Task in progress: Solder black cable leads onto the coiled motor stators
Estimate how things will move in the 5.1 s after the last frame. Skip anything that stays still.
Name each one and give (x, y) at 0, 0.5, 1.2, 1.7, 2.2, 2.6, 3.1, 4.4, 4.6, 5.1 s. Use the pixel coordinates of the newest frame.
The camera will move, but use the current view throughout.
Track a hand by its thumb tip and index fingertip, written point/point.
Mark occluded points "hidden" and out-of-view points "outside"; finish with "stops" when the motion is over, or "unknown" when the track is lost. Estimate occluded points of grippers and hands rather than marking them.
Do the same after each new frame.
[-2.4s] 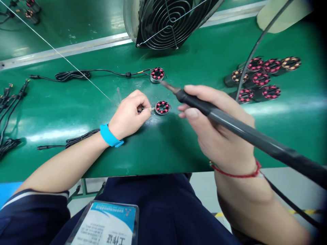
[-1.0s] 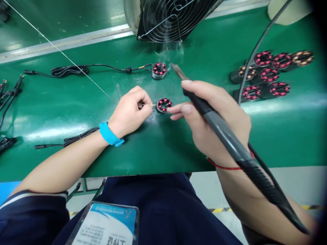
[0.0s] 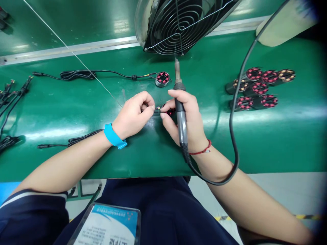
soldering iron: (181, 114) (190, 114) (222, 155) (222, 162) (225, 161) (221, 145) (179, 116) (176, 114) (175, 114) (177, 117)
thin silver solder wire: (87, 68) (93, 63) (101, 69) (106, 77) (107, 78) (105, 76) (98, 70) (85, 73) (87, 73) (85, 70)
red-coiled motor stator: (168, 111) (167, 110) (169, 110) (169, 110) (169, 110) (169, 110) (167, 111) (165, 116) stops
bundled black cable lead: (79, 140) (79, 139) (83, 138) (87, 138) (87, 138) (86, 138) (83, 138) (67, 143) (78, 140) (74, 141)
left hand: (151, 108)/(152, 111) (157, 112)/(157, 115) (154, 115)/(155, 120) (154, 113)/(156, 119) (155, 113)/(157, 118) (154, 112)/(157, 117) (153, 112)/(157, 116) (155, 112)/(150, 118) (158, 115)/(150, 120) (158, 118)/(154, 123)
right hand: (162, 116)/(166, 94) (163, 114)/(172, 91) (188, 136)/(199, 123) (181, 144)/(190, 134) (186, 144)/(195, 134) (187, 133)/(196, 112) (169, 118)/(160, 103) (163, 121)/(161, 100) (161, 121)/(160, 100) (163, 116)/(161, 101)

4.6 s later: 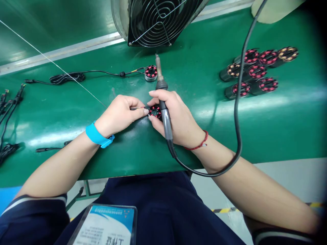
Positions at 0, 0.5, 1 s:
soldering iron: (165, 109) (166, 112) (193, 100)
thin silver solder wire: (69, 76) (67, 73) (48, 40)
red-coiled motor stator: (155, 112) (153, 113) (142, 93)
left hand: (148, 111)/(141, 118) (148, 115)/(145, 120) (137, 86)/(136, 78)
right hand: (152, 118)/(148, 96) (154, 112)/(149, 97) (172, 100)/(179, 75)

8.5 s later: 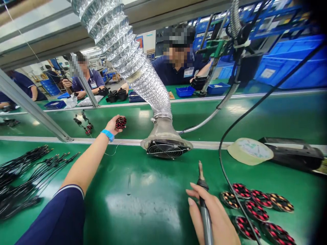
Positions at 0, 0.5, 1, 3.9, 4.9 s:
soldering iron: (204, 208) (217, 228) (212, 226) (218, 231) (226, 240)
bunch of four coiled stators: (121, 123) (135, 180) (169, 194) (209, 204) (209, 204)
bundled black cable lead: hidden hidden hidden (100, 207) (105, 196)
bundled black cable lead: hidden hidden hidden (103, 218) (95, 208)
left hand: (120, 115)/(125, 118) (136, 162)/(152, 168) (171, 177)/(193, 189) outside/(155, 241) (148, 233)/(150, 223)
right hand: (192, 199)/(189, 186) (197, 209)/(198, 193) (189, 212)/(193, 195) (193, 209)/(193, 193) (206, 219)/(200, 200)

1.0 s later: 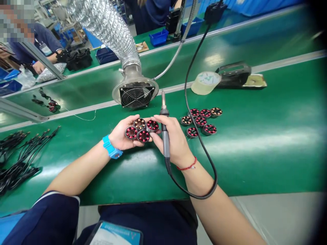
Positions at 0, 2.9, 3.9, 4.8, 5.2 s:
soldering iron: (166, 133) (171, 137) (174, 137) (181, 129) (179, 141)
thin silver solder wire: (84, 118) (84, 118) (84, 118) (75, 102) (84, 110)
bunch of four coiled stators: (142, 130) (174, 131) stops
bundled black cable lead: hidden (87, 158) (92, 149) (90, 147) (90, 147)
bundled black cable lead: hidden (97, 164) (88, 159) (100, 168) (100, 168)
left hand: (141, 117)/(157, 119) (140, 163)/(138, 162) (132, 159)/(133, 154) (106, 115)/(104, 116) (136, 142)/(133, 145)
right hand: (153, 133)/(152, 118) (158, 132)/(156, 121) (164, 133)/(159, 122) (171, 124)/(168, 115) (173, 138)/(168, 130)

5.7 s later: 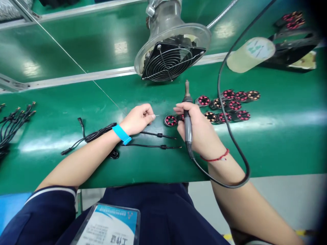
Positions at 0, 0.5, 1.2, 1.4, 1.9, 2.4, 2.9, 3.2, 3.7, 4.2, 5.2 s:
soldering iron: (188, 119) (175, 126) (181, 123) (188, 122) (174, 129) (181, 127) (178, 128) (183, 128) (179, 129) (192, 123) (178, 124)
thin silver solder wire: (92, 80) (99, 81) (98, 87) (101, 84) (110, 81) (107, 88) (102, 88) (111, 81) (120, 79) (109, 91) (127, 74)
red-coiled motor stator: (171, 120) (162, 122) (164, 121) (164, 121) (164, 126) (167, 126) (166, 124) (167, 124) (167, 124) (174, 117) (167, 121)
left hand: (154, 117)/(151, 119) (162, 124)/(154, 120) (154, 116)/(152, 120) (154, 121)/(157, 119) (155, 126)/(157, 128) (164, 120)/(157, 117) (158, 121)/(156, 124) (161, 111)/(157, 114) (160, 123)/(160, 127) (162, 113)/(161, 109) (158, 117)/(157, 121)
right hand: (179, 124)/(173, 108) (164, 126)/(162, 113) (176, 126)/(171, 110) (178, 126)/(175, 110) (166, 131)/(161, 118) (166, 133)/(169, 114) (166, 129)/(166, 115) (167, 131)/(171, 114) (167, 130)/(165, 116) (168, 126)/(183, 107) (163, 127)/(168, 109)

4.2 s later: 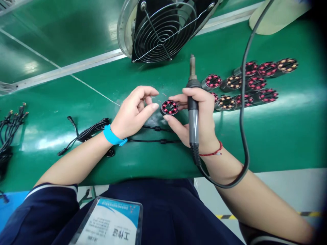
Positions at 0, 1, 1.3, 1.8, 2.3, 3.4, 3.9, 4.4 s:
soldering iron: (193, 112) (177, 115) (176, 116) (175, 118) (188, 112) (207, 109) (211, 109) (206, 110)
thin silver solder wire: (84, 84) (107, 59) (89, 77) (85, 80) (89, 77) (85, 79) (80, 83) (83, 76)
red-coiled motor stator: (170, 108) (163, 112) (164, 112) (163, 112) (170, 106) stops
left hand: (156, 104)/(156, 99) (152, 108)/(153, 113) (154, 110)/(154, 113) (151, 104)/(154, 105) (156, 119)/(156, 116) (158, 118)/(149, 112) (162, 102)/(156, 108) (168, 110)/(163, 114)
right hand: (165, 119)/(180, 93) (160, 119)/(164, 98) (162, 119)/(161, 99) (164, 120)/(159, 102) (176, 113)/(173, 91) (174, 107)/(189, 83) (176, 108)/(186, 83) (172, 113)/(188, 85)

